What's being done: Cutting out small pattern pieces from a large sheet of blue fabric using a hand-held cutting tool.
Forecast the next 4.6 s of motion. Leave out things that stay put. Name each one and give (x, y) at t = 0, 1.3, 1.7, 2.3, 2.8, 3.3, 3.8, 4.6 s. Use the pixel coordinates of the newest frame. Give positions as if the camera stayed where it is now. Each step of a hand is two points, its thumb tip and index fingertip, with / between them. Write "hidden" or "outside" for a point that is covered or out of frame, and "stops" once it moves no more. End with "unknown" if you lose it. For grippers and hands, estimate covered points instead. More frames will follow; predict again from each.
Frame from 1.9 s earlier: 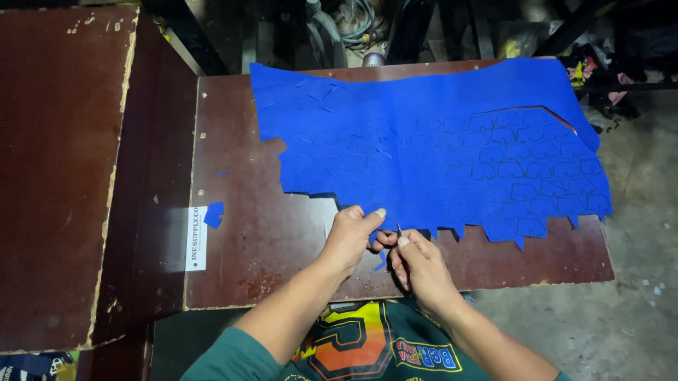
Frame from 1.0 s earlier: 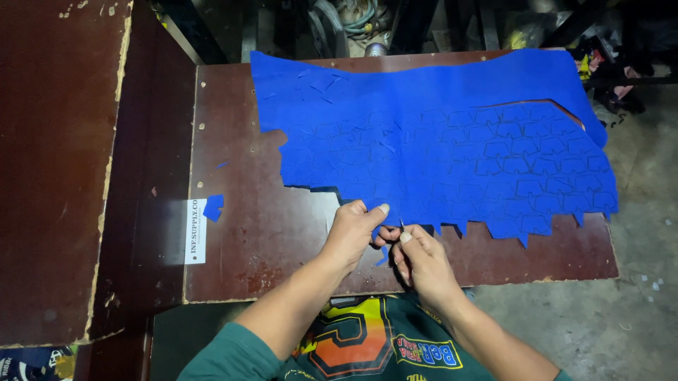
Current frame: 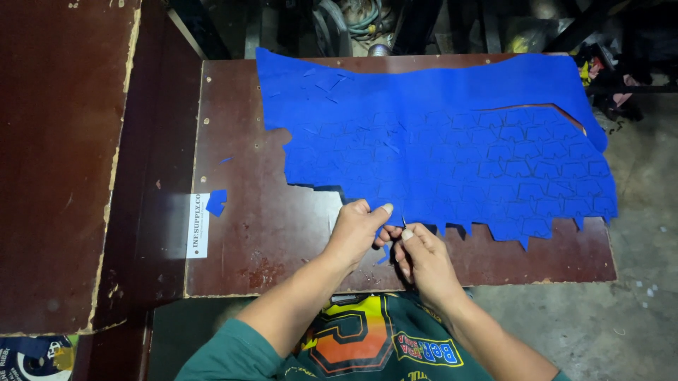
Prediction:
large blue fabric sheet: (440, 145) (438, 148) (439, 148) (436, 148) (430, 153) (439, 172) (436, 170) (436, 166)
small black thread snips: (406, 229) (406, 224) (406, 222) (404, 222) (444, 174) (406, 223) (379, 222) (379, 213)
left hand: (390, 209)/(392, 224) (389, 215)/(388, 229) (390, 214)/(390, 228) (392, 214)/(391, 229) (383, 216)/(383, 230) (364, 209)/(364, 209) (356, 198)/(359, 204) (360, 208)/(360, 214)
right hand: (404, 231)/(392, 240) (404, 228)/(396, 244) (402, 224)/(396, 245) (402, 226)/(394, 247) (445, 177)/(435, 170) (410, 221)/(395, 219) (379, 219)/(372, 232) (380, 213)/(377, 227)

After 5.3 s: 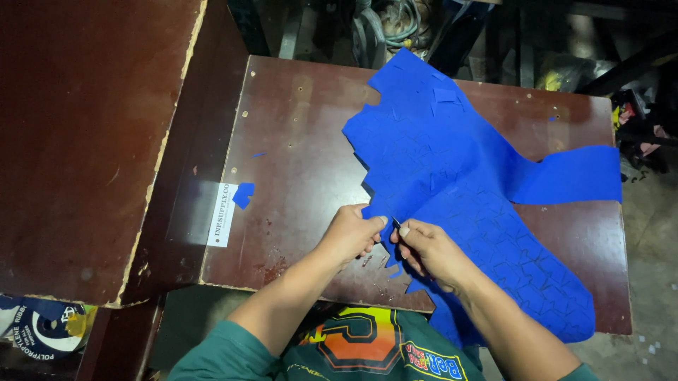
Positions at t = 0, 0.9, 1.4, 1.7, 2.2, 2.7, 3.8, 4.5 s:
small black thread snips: (400, 228) (398, 224) (395, 223) (394, 221) (394, 220) (395, 220) (392, 216) (427, 218)
right hand: (400, 230)/(395, 243) (398, 228)/(394, 240) (397, 226)/(392, 240) (395, 224)/(392, 238) (395, 225)/(391, 238) (394, 223)/(392, 238) (393, 221)/(393, 236) (427, 221)/(415, 226)

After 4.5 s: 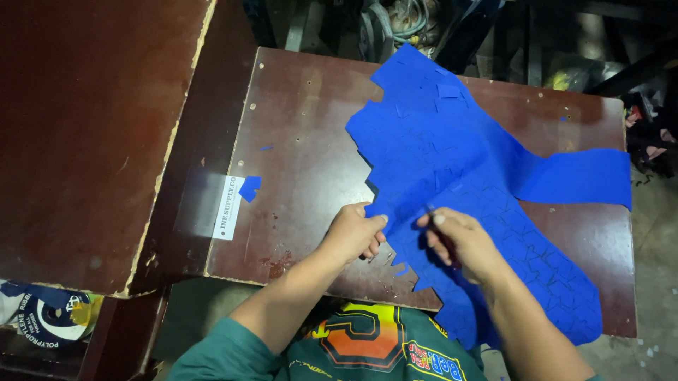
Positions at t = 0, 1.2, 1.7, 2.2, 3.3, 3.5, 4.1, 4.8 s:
small black thread snips: (434, 216) (395, 207) (389, 203) (388, 202) (387, 205) (385, 206) (404, 192) (426, 203)
left hand: (383, 221)/(385, 232) (374, 211)/(382, 216) (375, 213)/(379, 222) (372, 217)/(375, 227) (370, 220)/(375, 226) (372, 220)/(374, 228) (374, 210)/(375, 212) (378, 176)/(378, 184)
right hand: (435, 219)/(422, 223) (397, 207)/(401, 222) (389, 205)/(394, 220) (386, 204)/(397, 218) (387, 208)/(394, 220) (385, 207)/(393, 220) (409, 197)/(396, 199) (429, 204)/(416, 203)

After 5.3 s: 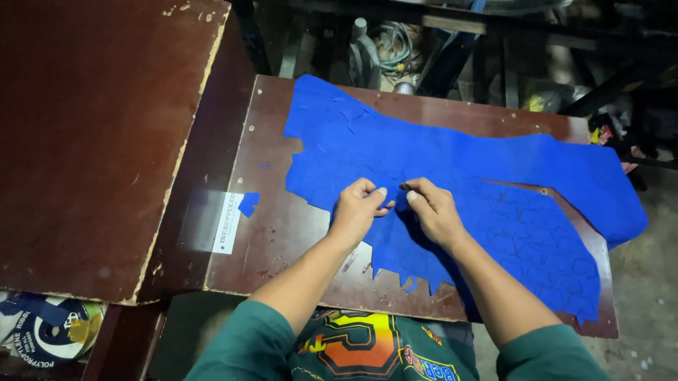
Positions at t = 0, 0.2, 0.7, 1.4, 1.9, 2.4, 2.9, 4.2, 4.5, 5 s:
small black thread snips: (408, 190) (415, 197) (403, 210) (403, 212) (403, 211) (404, 211) (405, 210) (420, 207) (426, 207) (435, 212)
left hand: (384, 191)/(384, 194) (384, 191)/(383, 193) (390, 200)/(387, 202) (391, 202)/(390, 204) (391, 203)/(390, 204) (391, 205)/(390, 207) (393, 207)/(392, 209) (394, 214)/(393, 215) (395, 223)/(401, 217) (395, 215)/(394, 212)
right hand: (410, 193)/(402, 188) (419, 200)/(406, 196) (405, 214)/(393, 215) (406, 215)/(394, 218) (405, 215)/(395, 218) (406, 216)/(396, 218) (406, 214)/(396, 218) (422, 206)/(410, 205) (410, 214)/(413, 207) (413, 211)/(423, 210)

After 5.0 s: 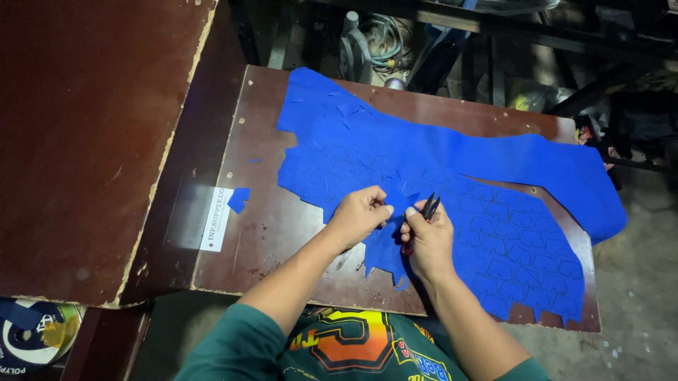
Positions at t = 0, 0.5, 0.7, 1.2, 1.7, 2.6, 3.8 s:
small black thread snips: (429, 210) (406, 211) (397, 212) stops
left hand: (389, 213)/(388, 209) (377, 194)/(378, 197) (380, 196)/(378, 197) (383, 202)/(379, 203) (385, 202)/(381, 203) (387, 205)/(385, 205) (387, 210)/(385, 209)
right hand: (407, 209)/(417, 207) (408, 215)/(395, 203) (400, 216)/(387, 209) (398, 212)/(384, 215) (398, 212)/(386, 217) (399, 211)/(387, 218) (400, 212)/(392, 224)

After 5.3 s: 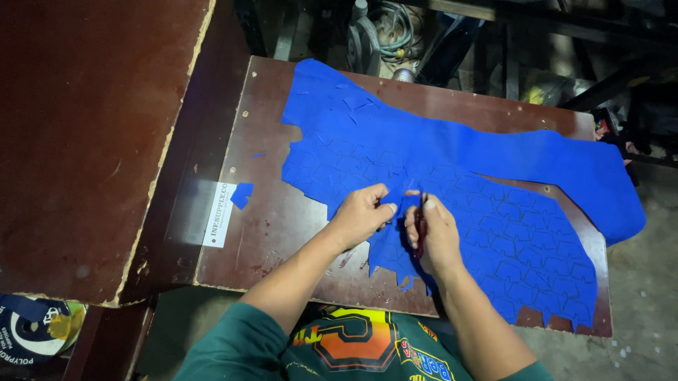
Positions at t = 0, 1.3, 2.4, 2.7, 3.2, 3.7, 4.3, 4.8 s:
small black thread snips: (424, 205) (396, 207) stops
left hand: (390, 211)/(389, 215) (382, 186)/(382, 190) (385, 193)/(387, 197) (386, 194)/(387, 198) (389, 194)/(389, 200) (384, 192)/(383, 189) (385, 187)/(384, 191) (389, 193)/(387, 196)
right hand: (425, 201)/(407, 196) (399, 211)/(385, 211) stops

